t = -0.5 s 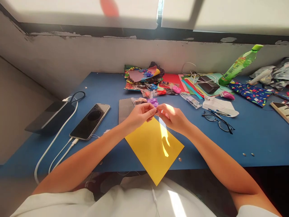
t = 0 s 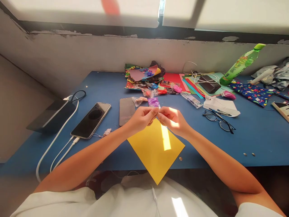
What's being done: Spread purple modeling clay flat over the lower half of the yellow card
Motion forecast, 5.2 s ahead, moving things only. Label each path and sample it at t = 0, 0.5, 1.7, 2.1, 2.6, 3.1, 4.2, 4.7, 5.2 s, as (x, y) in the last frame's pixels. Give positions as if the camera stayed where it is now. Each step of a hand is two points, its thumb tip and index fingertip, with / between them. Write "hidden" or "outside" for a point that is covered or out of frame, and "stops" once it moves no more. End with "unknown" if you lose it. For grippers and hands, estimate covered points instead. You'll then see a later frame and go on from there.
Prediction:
yellow card: (156, 148) (156, 148) (156, 148) (156, 148) (156, 148) (156, 148) (156, 148) (150, 146) (155, 132)
left hand: (165, 108)/(150, 120) (164, 106)/(155, 113) (160, 110)/(152, 122) (166, 114)/(156, 125) (166, 114)/(147, 121) (164, 117)/(145, 122) (153, 95)/(142, 109) (127, 78)/(134, 90) (156, 120)/(151, 126)
right hand: (156, 115)/(159, 120) (160, 112)/(170, 120) (156, 117)/(159, 119) (158, 117)/(161, 121) (158, 119)/(163, 122) (159, 121)/(163, 124) (155, 116)/(160, 119) (150, 127)/(156, 124) (164, 118)/(166, 123)

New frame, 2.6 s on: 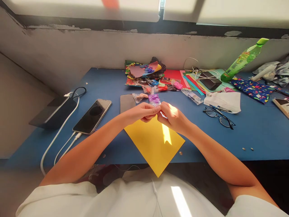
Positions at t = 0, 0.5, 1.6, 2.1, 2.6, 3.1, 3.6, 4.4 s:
yellow card: (154, 142) (154, 142) (154, 142) (150, 140) (155, 127) stops
left hand: (167, 108)/(147, 116) (165, 111)/(145, 117) (153, 89)/(143, 104) (127, 73)/(135, 86) (156, 116)/(152, 122) (162, 126)/(164, 121) (167, 112)/(163, 123) (167, 110)/(160, 114)
right hand: (159, 114)/(164, 116) (159, 116)/(163, 119) (155, 111)/(160, 115) (150, 123)/(157, 120) (164, 113)/(166, 118) (173, 104)/(173, 100) (170, 111)/(166, 108) (155, 83)/(155, 84)

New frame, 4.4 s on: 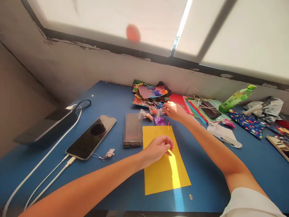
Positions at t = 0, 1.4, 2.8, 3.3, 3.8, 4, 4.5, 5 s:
clear bag of black clay: (163, 112) (181, 145) (175, 144) (178, 136) (178, 147) (183, 146) (179, 146) (184, 146)
left hand: (182, 144)/(173, 146) (178, 144)/(165, 147) (171, 144)/(163, 151) (169, 139)/(164, 133) (179, 149)/(169, 153) (174, 146)/(163, 151) (170, 144)/(170, 151) (173, 145)/(173, 151)
right hand: (164, 107)/(162, 108) (185, 143)/(181, 147) (176, 149)/(168, 148) (181, 141)/(175, 133) (176, 152)/(170, 145) (188, 144)/(174, 146) (179, 150)/(172, 142) (183, 149)/(178, 147)

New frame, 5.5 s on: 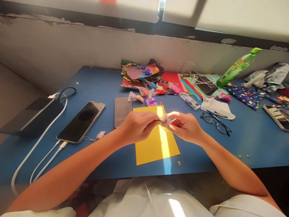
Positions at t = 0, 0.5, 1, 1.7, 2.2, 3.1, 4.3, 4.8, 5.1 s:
clear bag of black clay: (166, 121) (169, 116) (168, 111) (158, 125) stops
small lump of black clay: hidden hidden (180, 107) (170, 109) (170, 109) (168, 108) (169, 112) (173, 105) (176, 108)
left hand: (157, 120)/(156, 125) (157, 118)/(155, 123) (155, 116)/(149, 122) (152, 115)/(153, 114) (162, 117)/(157, 114) (156, 110)/(156, 117) (154, 111)/(155, 118) (153, 108)/(153, 113) (154, 111)/(152, 109)
right hand: (162, 125)/(162, 125) (168, 117)/(171, 118) (183, 105)/(183, 107) (173, 105)/(174, 107) (169, 110)/(170, 107) (168, 108)/(164, 107) (168, 111)/(171, 116) (173, 103)/(170, 104) (176, 96)/(177, 111)

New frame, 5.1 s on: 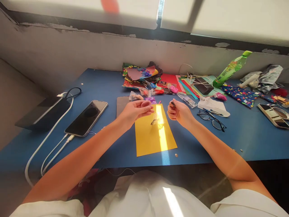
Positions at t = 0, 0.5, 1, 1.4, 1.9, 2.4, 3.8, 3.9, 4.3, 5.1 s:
small lump of black clay: (173, 104) (168, 103) (166, 103) (165, 106) (166, 105) (165, 105) (161, 106) (160, 107) (160, 106) (157, 113)
left hand: (153, 107)/(151, 105) (153, 106)/(149, 107) (152, 104)/(148, 105) (152, 103)/(147, 106) (151, 101)/(146, 104) (154, 103)/(147, 105) (156, 108)/(150, 110) (157, 108)/(152, 110) (157, 108)/(150, 111) (161, 114)/(162, 113)
right hand: (171, 93)/(173, 107) (164, 98)/(165, 101) (161, 102)/(164, 102) (164, 104)/(164, 107) (167, 102)/(163, 104) (163, 105)/(164, 104) (157, 109)/(159, 106) (157, 109)/(159, 107) (156, 110)/(160, 107) (157, 115)/(151, 113)

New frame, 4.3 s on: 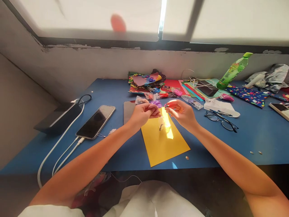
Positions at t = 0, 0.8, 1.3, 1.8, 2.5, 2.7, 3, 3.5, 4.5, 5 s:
clear bag of black clay: (164, 125) (164, 125) (164, 125) (164, 125) (158, 117) (157, 117) (160, 109) (170, 128) (166, 83) (164, 82)
small lump of black clay: (167, 105) (164, 112) (160, 112) (156, 113) (151, 115) hidden hidden hidden hidden hidden
left hand: (163, 108)/(157, 111) (169, 113)/(169, 112) (165, 111)/(161, 111) (156, 114)/(158, 114) (158, 107)/(156, 114) (151, 107)/(151, 115) (157, 108)/(153, 115) (166, 124)/(161, 129) (170, 111)/(164, 120) (167, 117)/(163, 119)
right hand: (164, 109)/(166, 107) (164, 114)/(158, 113) (168, 110)/(163, 111) (162, 125)/(160, 119) (159, 119)/(159, 117) (161, 116)/(159, 117) (166, 109)/(161, 108) (162, 123)/(168, 126) (162, 82)/(164, 82) (157, 85)/(159, 88)

